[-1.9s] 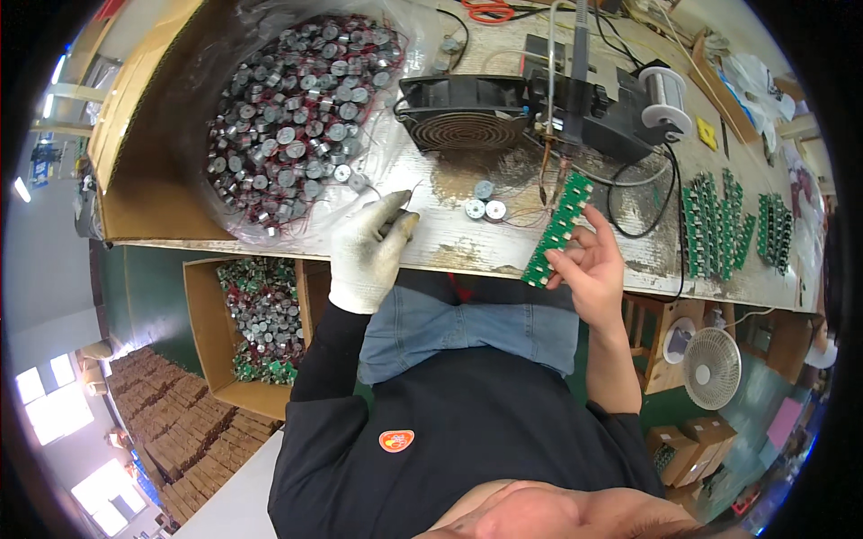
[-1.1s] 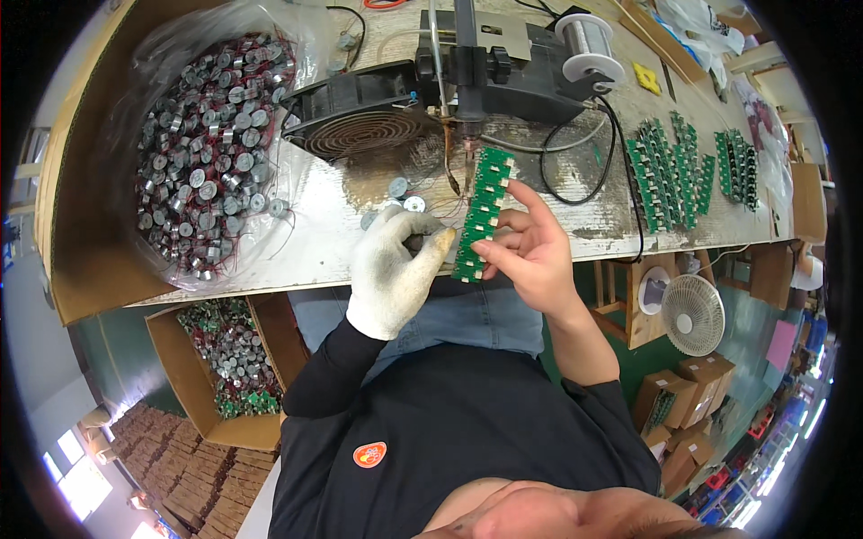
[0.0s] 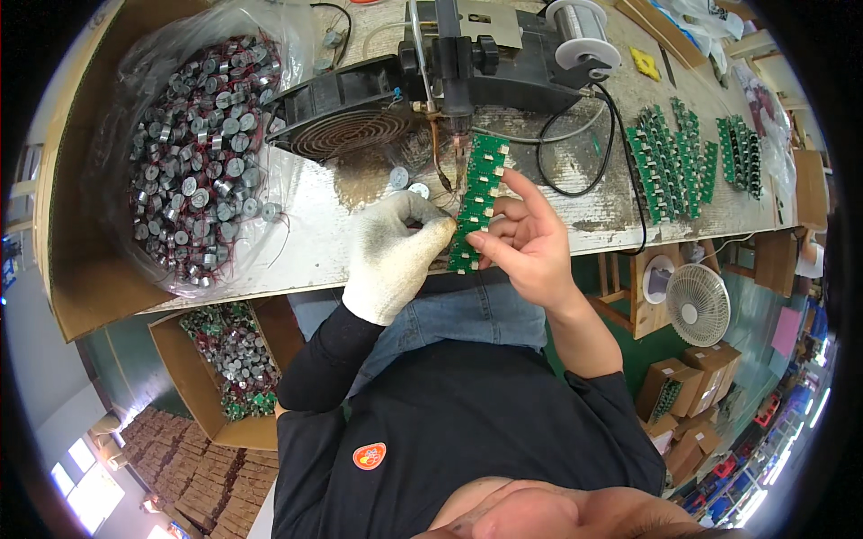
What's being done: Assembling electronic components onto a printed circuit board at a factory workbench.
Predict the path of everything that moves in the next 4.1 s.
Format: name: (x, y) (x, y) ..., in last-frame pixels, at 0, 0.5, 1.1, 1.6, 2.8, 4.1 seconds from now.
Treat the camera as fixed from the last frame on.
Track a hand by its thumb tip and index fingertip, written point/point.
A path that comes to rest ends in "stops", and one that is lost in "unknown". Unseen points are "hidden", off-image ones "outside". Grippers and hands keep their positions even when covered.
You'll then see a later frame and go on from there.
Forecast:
green circuit board strip: (479, 203) (479, 204) (480, 205) (484, 201) (485, 179) (484, 175)
round silver component with wires: (272, 212) (272, 212) (272, 212) (272, 212) (381, 213) hidden
left hand: (447, 222)/(443, 228) (445, 221)/(442, 227) (442, 212)/(440, 220) (428, 230)/(413, 216) (356, 232)/(358, 219) (443, 210)/(447, 216)

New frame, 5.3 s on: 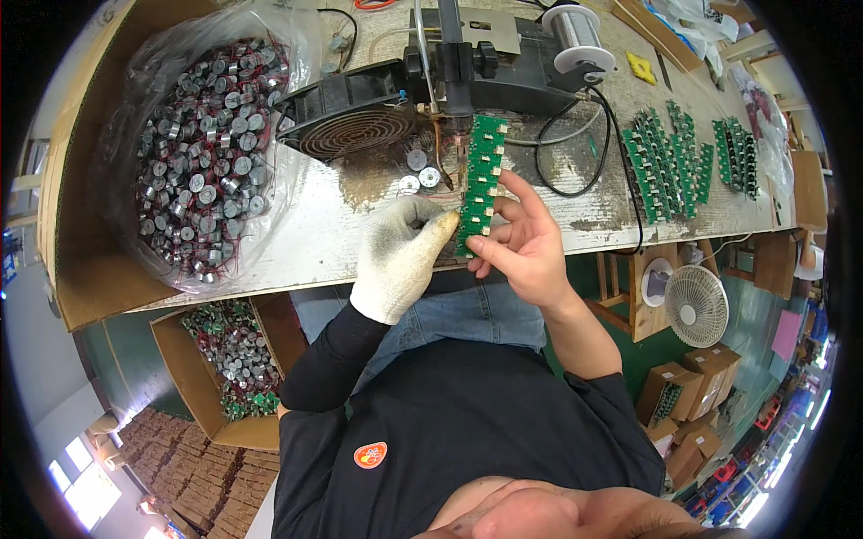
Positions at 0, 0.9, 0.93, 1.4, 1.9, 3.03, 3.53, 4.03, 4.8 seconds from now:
green circuit board strip: (481, 186) (492, 172) (491, 171) (493, 172) (492, 173) (496, 173) (494, 174) (486, 171) (488, 162)
round silver component with wires: hidden hidden hidden hidden (261, 226) (396, 216) stops
left hand: (445, 217)/(447, 222) (261, 196)/(248, 187) (254, 192)/(240, 182) (276, 146)/(265, 149) (307, 224)/(301, 227) (333, 269)/(308, 239) (368, 255)/(371, 240) (437, 225)/(439, 227) (435, 207)/(434, 211)
right hand: (478, 245)/(495, 172) (486, 223)/(506, 161) (486, 222)/(506, 161) (486, 222)/(507, 161) (486, 223)/(506, 162) (487, 223)/(508, 162) (484, 227)/(507, 163) (480, 232)/(500, 163) (481, 223)/(496, 166)

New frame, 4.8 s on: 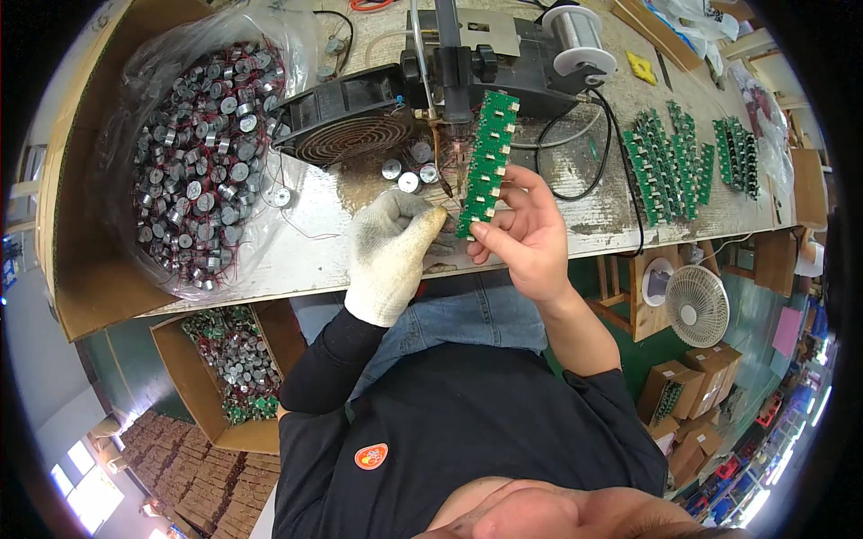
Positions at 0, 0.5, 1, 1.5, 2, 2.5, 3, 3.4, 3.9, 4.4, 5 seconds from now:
round silver component with wires: hidden hidden hidden hidden hidden hidden (281, 250) (302, 242) (332, 232) (365, 222) (376, 220)
left hand: (435, 212)/(434, 216) (436, 216)/(436, 217) (448, 218)/(439, 222) (450, 220)/(441, 224) (409, 227)/(402, 220) (218, 235)/(201, 233) (267, 245)/(261, 241) (290, 240)/(283, 231) (345, 230)/(351, 220) (437, 236)/(434, 234) (453, 235)/(448, 229)

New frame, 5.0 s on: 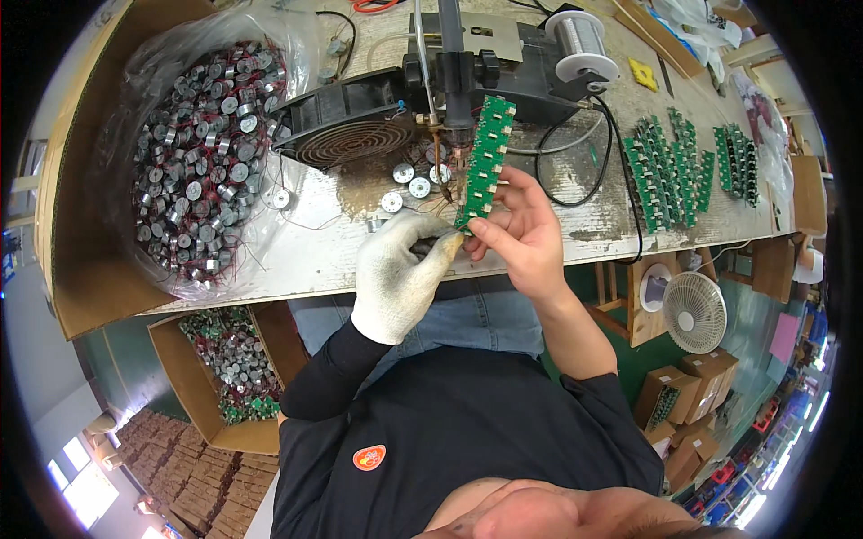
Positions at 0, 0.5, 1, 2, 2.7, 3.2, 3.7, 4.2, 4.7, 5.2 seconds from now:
left hand: (452, 240)/(447, 234) (453, 241)/(451, 236) (457, 247)/(452, 239) (457, 246)/(454, 235) (450, 239)/(450, 235) (445, 229)/(446, 233) (446, 225)/(449, 226) (445, 227)/(447, 230) (442, 221)/(447, 222) (437, 219)/(440, 220)

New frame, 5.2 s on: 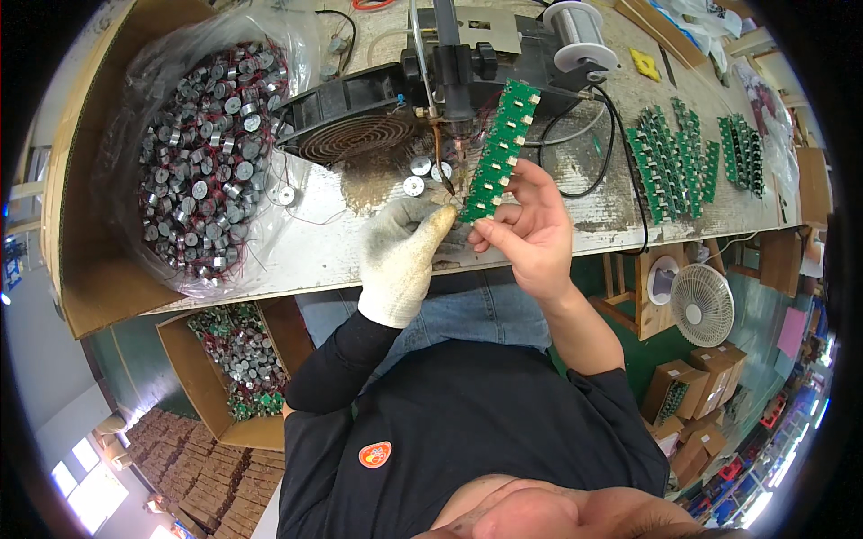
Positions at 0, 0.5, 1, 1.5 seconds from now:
green circuit board strip: (500, 151) (506, 168) (514, 303) (337, 306)
left hand: (442, 211)/(445, 213) (455, 239)/(445, 226) (501, 293)/(500, 269) (375, 307)/(360, 274)
right hand: (486, 225)/(506, 161) (496, 237)/(511, 174) (513, 358)/(531, 297) (410, 267)/(406, 262)

